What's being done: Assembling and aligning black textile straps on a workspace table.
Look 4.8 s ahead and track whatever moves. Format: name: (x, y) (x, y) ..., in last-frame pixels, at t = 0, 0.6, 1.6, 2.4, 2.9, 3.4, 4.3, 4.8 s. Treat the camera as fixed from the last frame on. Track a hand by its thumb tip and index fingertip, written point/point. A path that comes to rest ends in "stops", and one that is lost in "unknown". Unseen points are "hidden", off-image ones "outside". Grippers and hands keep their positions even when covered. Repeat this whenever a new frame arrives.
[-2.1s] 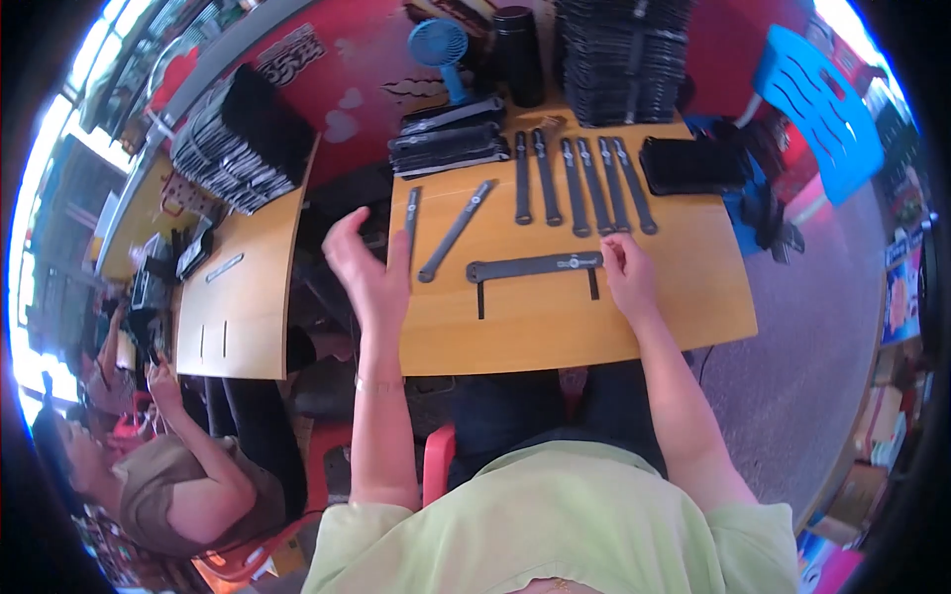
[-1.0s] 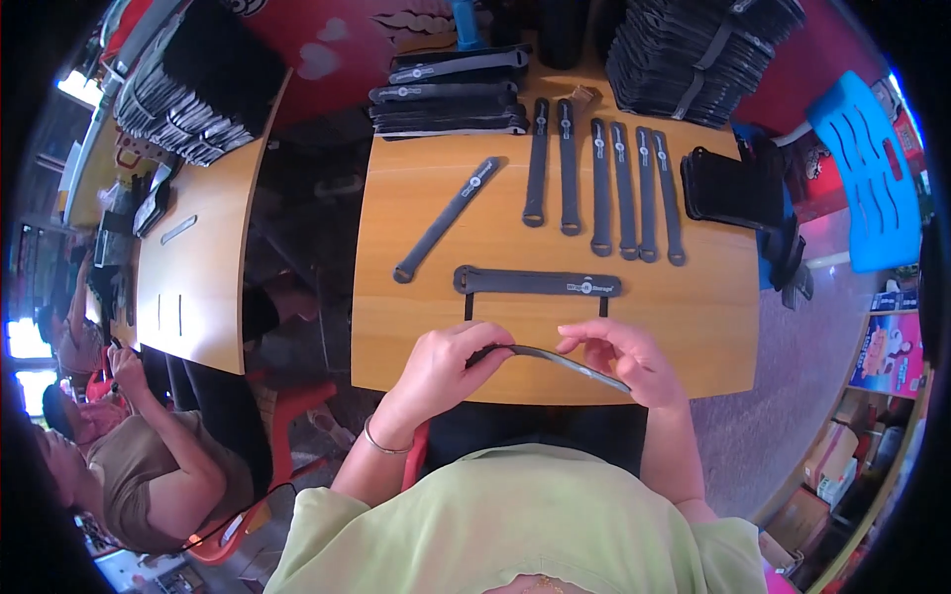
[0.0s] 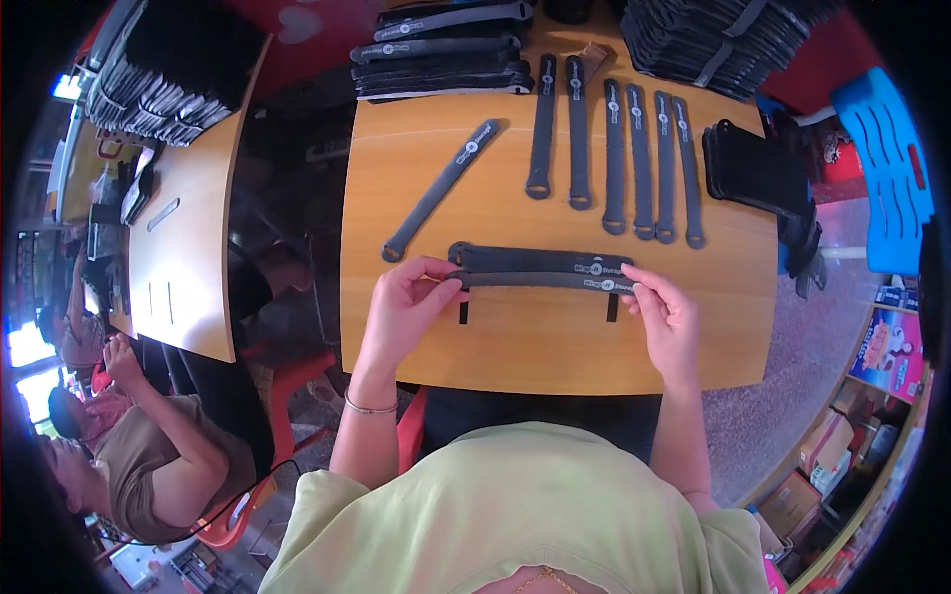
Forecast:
left hand: (458, 281)/(457, 270) (450, 265)/(445, 263) (451, 261)/(447, 261) (449, 260)/(446, 259) (450, 261)/(445, 261) (449, 261)/(445, 260) (431, 243)/(414, 234) (405, 238)/(394, 229)
right hand: (635, 287)/(630, 267) (631, 280)/(634, 264) (633, 275)/(640, 257) (627, 274)/(639, 255) (626, 272)/(640, 254) (624, 272)/(641, 257) (637, 271)/(657, 244) (630, 272)/(652, 247)

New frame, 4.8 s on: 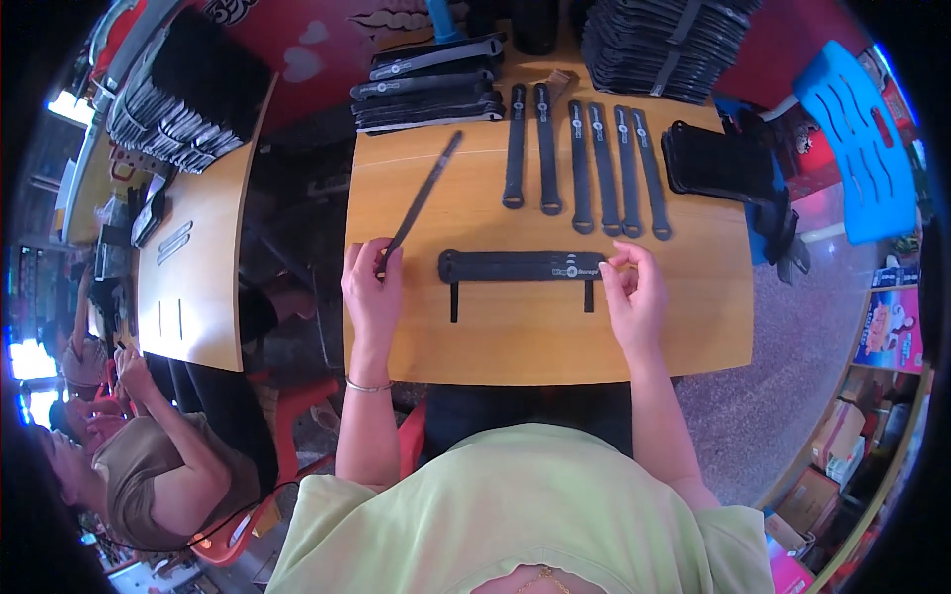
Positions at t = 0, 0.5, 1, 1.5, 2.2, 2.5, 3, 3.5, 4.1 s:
dark gray logo strap: (421, 200) (529, 291) (522, 286) stops
left hand: (402, 249)/(393, 242) (488, 311)/(488, 302) (457, 292)/(460, 281) (448, 286)/(454, 277) (443, 284)/(443, 277) (443, 279)/(440, 275) (445, 275)/(442, 272) stops
right hand: (604, 266)/(622, 242) (591, 292)/(599, 267) (602, 279)/(600, 268) (609, 279)/(605, 268) (609, 272)/(616, 266) (609, 279)/(615, 270) stops

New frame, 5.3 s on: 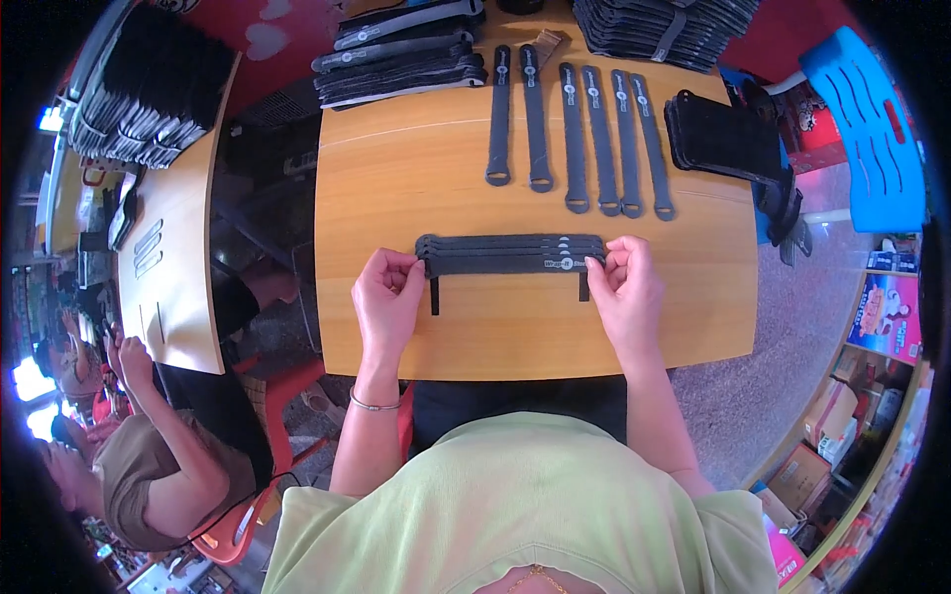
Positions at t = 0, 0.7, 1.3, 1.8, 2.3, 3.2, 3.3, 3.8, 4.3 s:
dark gray logo strap: (499, 114) (499, 114) (499, 114) (499, 114) (508, 101) (550, 300) (535, 293) (509, 281) (510, 273)
left hand: (422, 259)/(417, 262) (421, 260)/(416, 261) (516, 310)/(498, 250) (510, 178)/(493, 161) (505, 140)/(484, 121) (480, 308)/(489, 293) (467, 306)/(472, 292) (422, 280)/(426, 267) (423, 268)/(417, 267)
right hand: (594, 257)/(616, 243) (598, 262)/(609, 246) (582, 269)/(582, 258) (595, 265)/(599, 252) (599, 261)/(599, 252) (624, 289)/(627, 271) (617, 289)/(616, 273) (604, 277)/(601, 262) (605, 269)/(611, 261)

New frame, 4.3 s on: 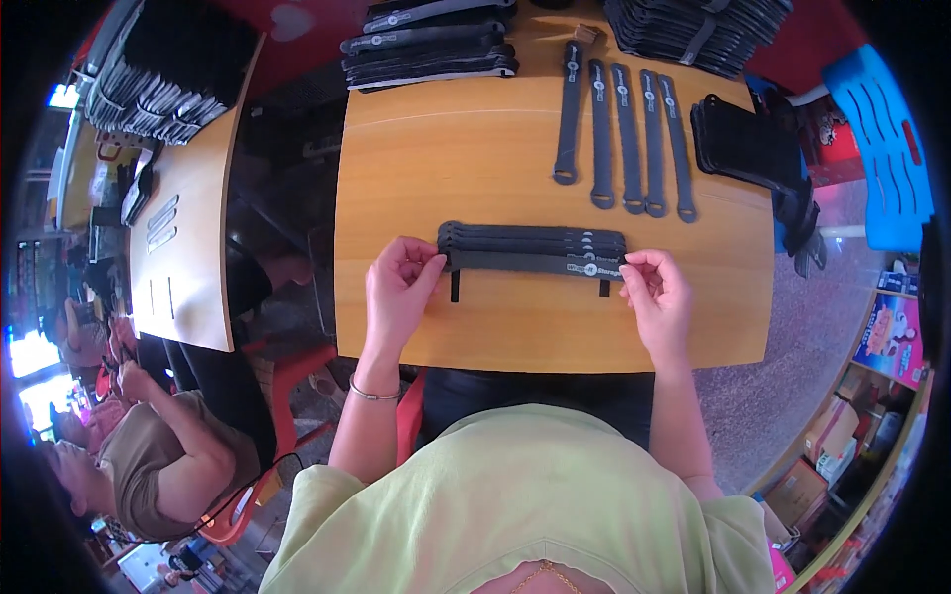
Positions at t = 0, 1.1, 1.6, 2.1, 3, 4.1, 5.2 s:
left hand: (444, 253)/(438, 253) (445, 254)/(437, 255) (444, 253)/(436, 256) (445, 254)/(436, 256) (445, 254)/(436, 256) (574, 138)/(557, 93) (556, 134)/(538, 108)

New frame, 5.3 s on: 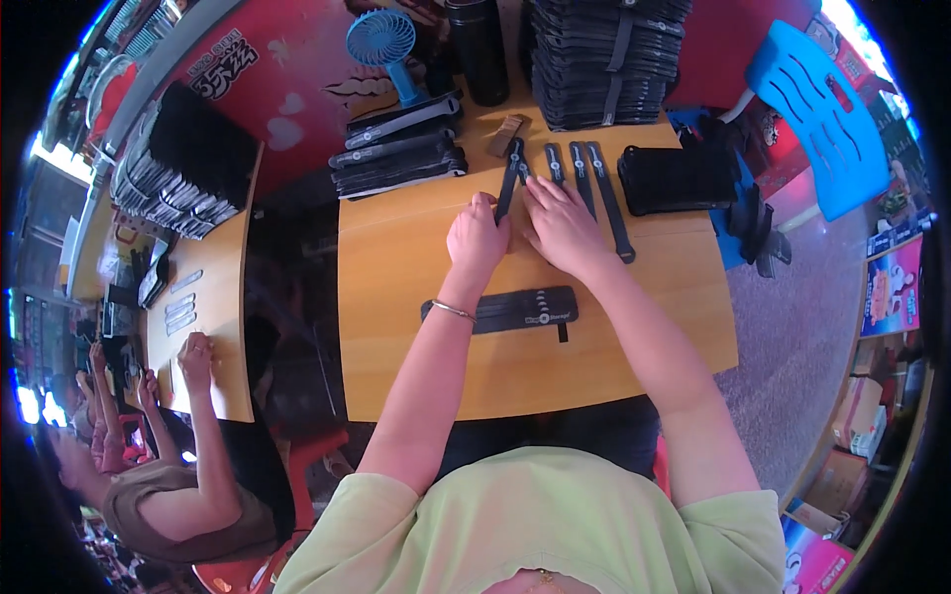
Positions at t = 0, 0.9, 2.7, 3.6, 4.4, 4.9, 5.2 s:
dark gray logo strap: (507, 186) (339, 173) (465, 309) (545, 383) (502, 338) (503, 331) (502, 329)
dark gray logo strap: (526, 174) (522, 179) (568, 207) (680, 295) stops
left hand: (509, 215)/(493, 200) (397, 270)/(397, 254) (436, 364)/(440, 357) (495, 404)/(503, 396) (432, 344)/(435, 337) (433, 333)/(429, 332) (433, 333)/(429, 330)
right hand: (534, 224)/(532, 189) (529, 221)/(528, 187) (602, 222)/(605, 220) (618, 358)/(611, 334) (585, 323)/(578, 312) (582, 320)/(591, 309) (582, 316)/(591, 307)

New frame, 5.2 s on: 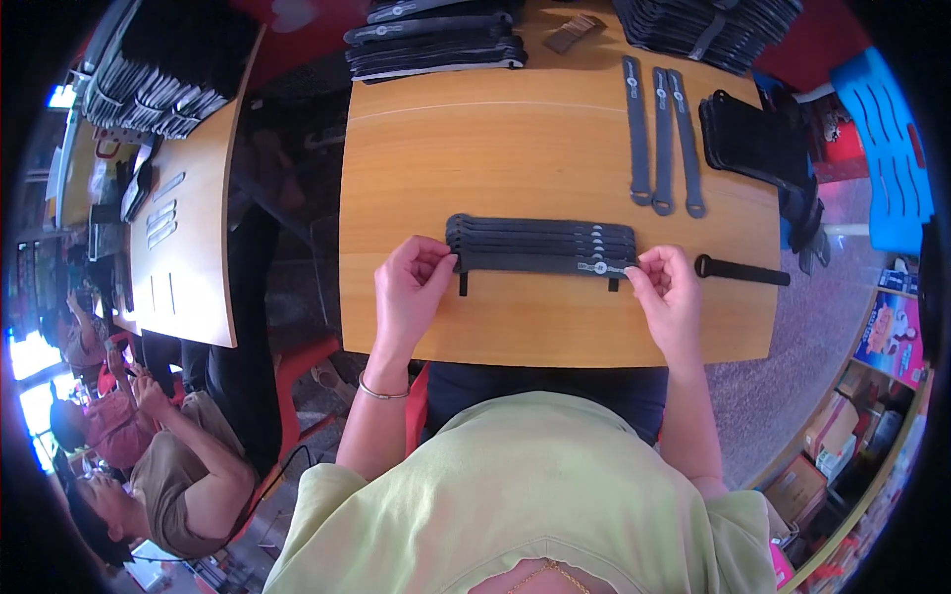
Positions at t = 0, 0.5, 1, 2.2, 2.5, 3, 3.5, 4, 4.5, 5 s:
left hand: (454, 254)/(449, 251) (452, 253)/(445, 250) (451, 252)/(446, 250) (453, 252)/(445, 249) (444, 254)/(438, 252) (516, 310)/(508, 258) (460, 412)/(471, 408) (460, 406)/(471, 386) (420, 396)/(429, 378) (394, 407)/(433, 383)
right hand: (634, 265)/(646, 257) (627, 265)/(642, 263) (627, 264)/(644, 263) (626, 261)/(647, 259) (630, 261)/(641, 255) (788, 225)/(789, 210) (784, 107)/(778, 107) (812, 136)/(807, 129) (833, 246)/(831, 232) (735, 294)/(745, 265)

